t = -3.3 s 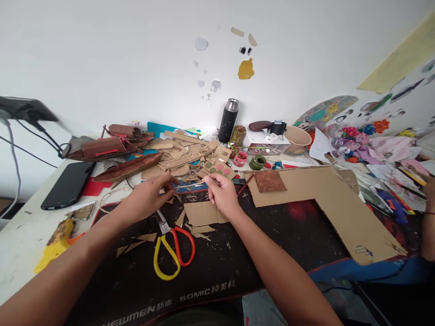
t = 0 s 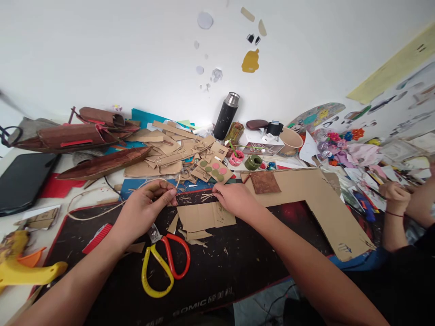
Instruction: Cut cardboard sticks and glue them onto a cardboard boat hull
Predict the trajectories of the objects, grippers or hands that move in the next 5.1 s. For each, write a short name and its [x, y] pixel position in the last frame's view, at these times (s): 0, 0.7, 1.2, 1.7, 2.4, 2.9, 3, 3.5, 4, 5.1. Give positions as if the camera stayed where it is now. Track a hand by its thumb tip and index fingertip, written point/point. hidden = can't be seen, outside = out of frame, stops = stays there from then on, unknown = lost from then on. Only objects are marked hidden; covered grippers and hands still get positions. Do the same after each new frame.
thin cardboard sticks: [207, 196] [206, 195] [199, 199] [213, 190] [212, 193] [224, 186] [225, 186] [220, 190] [214, 188] [205, 193]
length of beige twine: [102, 202] [112, 208] [113, 206] [121, 206] [129, 205] [127, 204] stops
left hand: [180, 189]/[175, 194] [184, 191]/[178, 195] [198, 195]/[192, 198] [202, 189]/[192, 192] [220, 190]/[209, 195] [214, 190]/[201, 193] [214, 191]/[205, 189] [218, 195]/[208, 193] [215, 193]/[204, 190] [207, 193]/[196, 199]
right hand: [216, 193]/[215, 193] [213, 196]/[213, 199] [202, 198]/[204, 203] [216, 195]/[219, 199] [213, 194]/[213, 199] [228, 193]/[228, 198] [230, 194]/[230, 199] [224, 196]/[224, 201] [219, 191]/[218, 197] [212, 189]/[212, 196]

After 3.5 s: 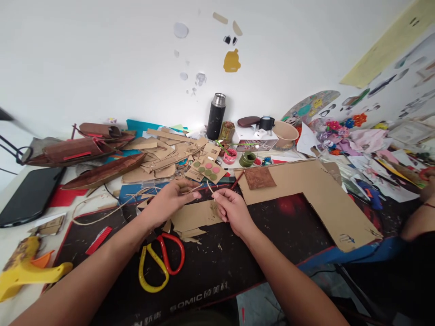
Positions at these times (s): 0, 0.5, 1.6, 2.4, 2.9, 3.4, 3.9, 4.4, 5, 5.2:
thin cardboard sticks: [209, 188] [203, 186] [194, 192] [188, 194] [182, 194] [184, 192] [169, 191] [165, 192] [169, 192] [168, 191]
length of beige twine: [118, 207] [117, 208] [116, 208] [112, 209] [111, 209] [109, 209] [106, 209] stops
left hand: [205, 193]/[198, 192] [200, 190]/[193, 189] [193, 192]/[187, 199] [186, 194]/[178, 201] [182, 190]/[177, 200] [175, 185]/[174, 191] [171, 183]/[169, 197] [168, 184]/[167, 194] [176, 185]/[174, 201] [176, 184]/[172, 198]
right hand: [213, 193]/[215, 199] [207, 189]/[209, 195] [200, 188]/[202, 195] [198, 191]/[198, 193] [186, 199]/[187, 203] [182, 188]/[187, 195] [168, 189]/[172, 194] [167, 192]/[172, 196] [172, 184]/[175, 187] [175, 176]/[178, 181]

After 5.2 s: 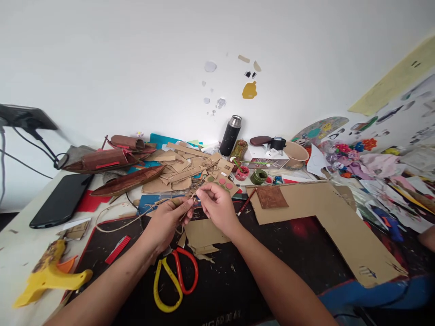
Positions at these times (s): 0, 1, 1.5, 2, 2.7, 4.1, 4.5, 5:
thin cardboard sticks: [190, 205] [188, 212] [190, 211] [191, 212] [191, 215] [196, 208] [198, 212] [193, 218]
length of beige twine: [137, 217] [141, 214] [144, 213] [147, 215] [150, 214] [145, 216] [142, 219] [138, 220]
left hand: [198, 198]/[191, 211] [198, 198]/[193, 212] [198, 199]/[194, 211] [201, 201]/[190, 219] [199, 202]/[194, 218] [201, 203]/[195, 222] [200, 204]/[201, 212] [202, 214]/[194, 222]
right hand: [196, 190]/[198, 195] [194, 195]/[197, 201] [197, 195]/[199, 201] [195, 197]/[195, 204] [196, 201]/[196, 205] [202, 196]/[204, 202] [203, 200]/[204, 206] [199, 203]/[200, 208]

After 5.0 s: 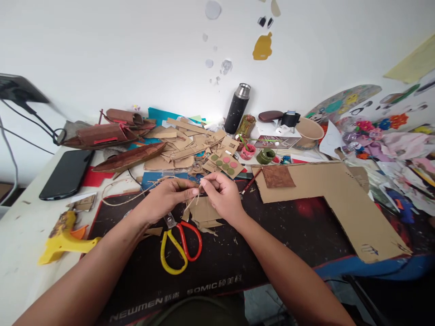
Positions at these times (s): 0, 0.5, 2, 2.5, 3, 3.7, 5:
scissors with red and yellow handles: [177, 238] [177, 238] [177, 238] [176, 238] [178, 246] [194, 248] [197, 224]
thin cardboard sticks: [196, 196] [196, 197] [182, 181] [178, 178] [173, 172] [167, 159] [163, 162]
length of beige twine: [139, 196] [139, 195] [122, 203] [113, 210] [111, 211] [111, 205] [115, 199]
left hand: [204, 191]/[197, 199] [206, 195]/[195, 200] [192, 183]/[184, 185] [187, 181]/[180, 182] [180, 174]/[175, 177] [177, 164]/[171, 168] [174, 164]/[171, 167]
right hand: [201, 180]/[202, 186] [201, 179]/[204, 186] [188, 219]/[190, 214] [173, 258]/[179, 242] [179, 262]/[180, 250] [192, 261]/[179, 245] [201, 238]/[189, 218]

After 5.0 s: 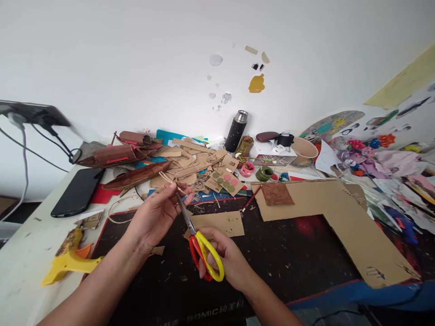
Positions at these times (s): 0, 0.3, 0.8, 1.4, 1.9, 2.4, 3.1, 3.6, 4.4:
scissors with red and yellow handles: [199, 243] [194, 250] [198, 248] [192, 251] [192, 251] [193, 240] stops
thin cardboard sticks: [171, 182] [173, 181] [166, 178] [165, 179] [164, 180] [171, 188] [175, 191] [177, 193] [178, 194]
length of beige twine: [126, 217] [127, 218] [125, 218] [129, 217] [129, 218] [132, 218] [134, 218] stops
left hand: [180, 184]/[177, 186] [182, 183]/[177, 187] [174, 175]/[172, 180] [178, 178]/[169, 186] [174, 179]/[167, 186] [179, 187]/[172, 192] [184, 195]/[182, 199] [184, 197]/[181, 202] [187, 198]/[181, 201]
right hand: [203, 257]/[192, 236] [186, 260]/[175, 243] [202, 244]/[178, 244] [196, 256]/[170, 238] [199, 242]/[170, 238] [195, 224]/[175, 233] [186, 221]/[176, 233] [187, 221]/[178, 234] [185, 221]/[179, 237]

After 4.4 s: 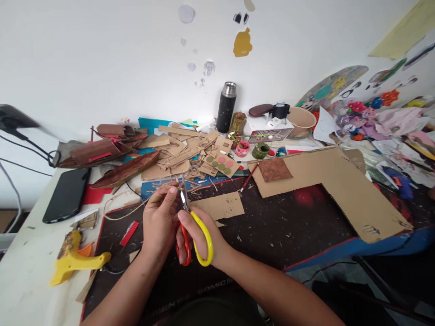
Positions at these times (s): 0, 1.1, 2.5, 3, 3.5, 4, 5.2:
scissors with red and yellow handles: [190, 224] [192, 228] [245, 217] stops
thin cardboard sticks: [168, 184] [159, 184] [215, 186] stops
length of beige twine: [129, 213] [128, 213] [144, 205] stops
left hand: [178, 186]/[174, 190] [169, 186]/[166, 192] [203, 183]/[200, 186] [204, 195]/[202, 198] [209, 194]/[207, 197] [208, 191]/[205, 195] [208, 186]/[205, 185]
right hand: [179, 210]/[177, 225] [180, 214]/[178, 227] [241, 202]/[230, 211] stops

